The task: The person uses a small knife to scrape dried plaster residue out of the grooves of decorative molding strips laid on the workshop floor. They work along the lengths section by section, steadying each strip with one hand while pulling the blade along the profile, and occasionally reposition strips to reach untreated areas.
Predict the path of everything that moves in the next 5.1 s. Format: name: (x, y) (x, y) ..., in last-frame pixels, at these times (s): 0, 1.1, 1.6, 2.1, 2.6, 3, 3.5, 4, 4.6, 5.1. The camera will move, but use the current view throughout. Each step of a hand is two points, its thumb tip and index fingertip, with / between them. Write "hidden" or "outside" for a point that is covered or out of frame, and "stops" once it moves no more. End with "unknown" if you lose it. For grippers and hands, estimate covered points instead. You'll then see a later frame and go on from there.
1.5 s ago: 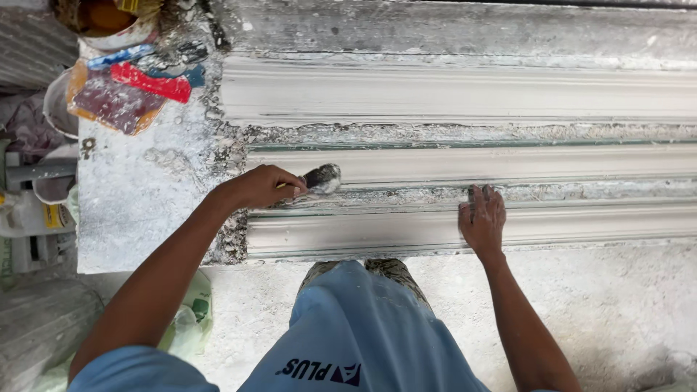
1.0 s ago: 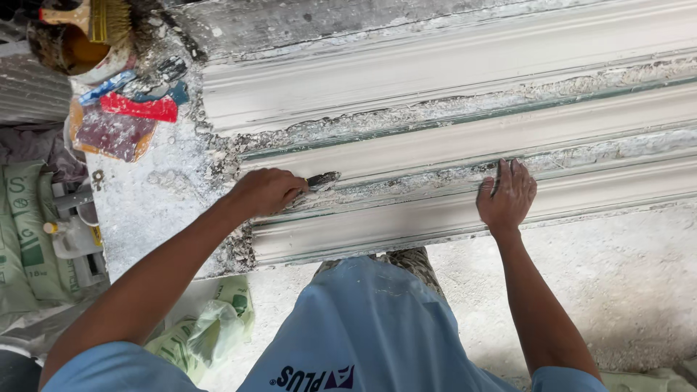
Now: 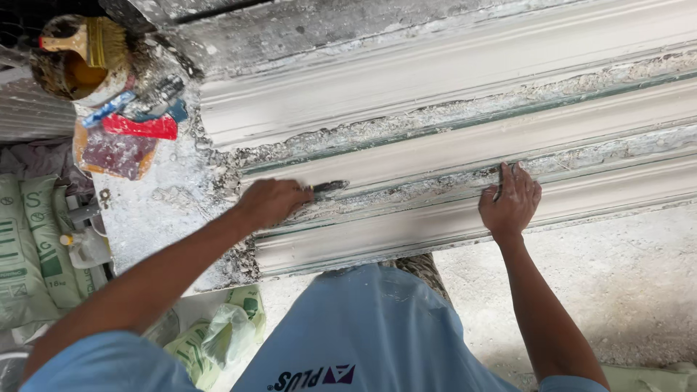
small scraping knife: (323, 187) (332, 191) (329, 191) (341, 191) (408, 171) (518, 149) (479, 157) (471, 175) (670, 142) (469, 160)
left hand: (304, 207)/(308, 202) (307, 208)/(318, 202) (315, 205)/(328, 202) (317, 206)/(330, 200) (386, 182)/(399, 167) (495, 154)/(496, 149) (462, 167)/(465, 157) (452, 192)/(462, 182) (650, 155)/(660, 140) (456, 168)/(457, 156)
right hand: (496, 186)/(505, 163) (498, 188)/(505, 164) (494, 190)/(504, 165) (490, 190)/(502, 168) (493, 187)/(504, 171) (493, 190)/(505, 175) (485, 193)/(494, 182) (625, 169)/(627, 158) (656, 150)/(683, 132) (634, 155)/(646, 140)

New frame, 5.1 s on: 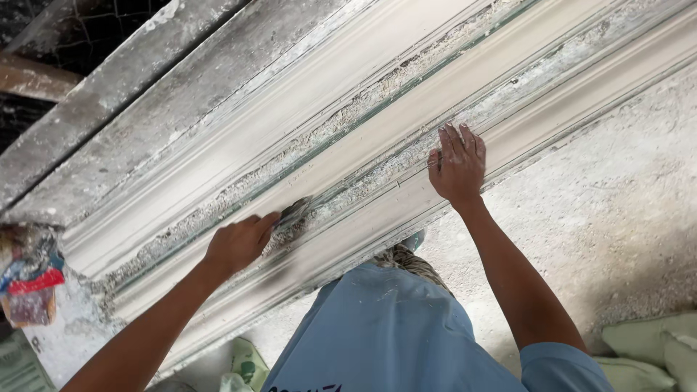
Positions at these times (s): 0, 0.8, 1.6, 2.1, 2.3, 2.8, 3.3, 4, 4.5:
small scraping knife: (289, 212) (384, 152) (411, 129) (416, 141) (438, 130) (499, 70) (482, 82) (518, 56) (476, 82)
left hand: (273, 228)/(279, 213) (364, 170)/(378, 152) (396, 145)/(395, 139) (401, 169)/(406, 146) (431, 156)/(439, 139) (476, 105)/(487, 81) (467, 100)/(466, 92) (506, 64)/(495, 68) (463, 99)/(464, 83)
right hand: (436, 151)/(442, 132) (443, 152)/(447, 136) (440, 158)/(444, 141) (568, 61)/(578, 38) (565, 62)/(575, 38) (595, 43)/(604, 21) (586, 51)/(591, 33) (580, 53)/(588, 36) outside

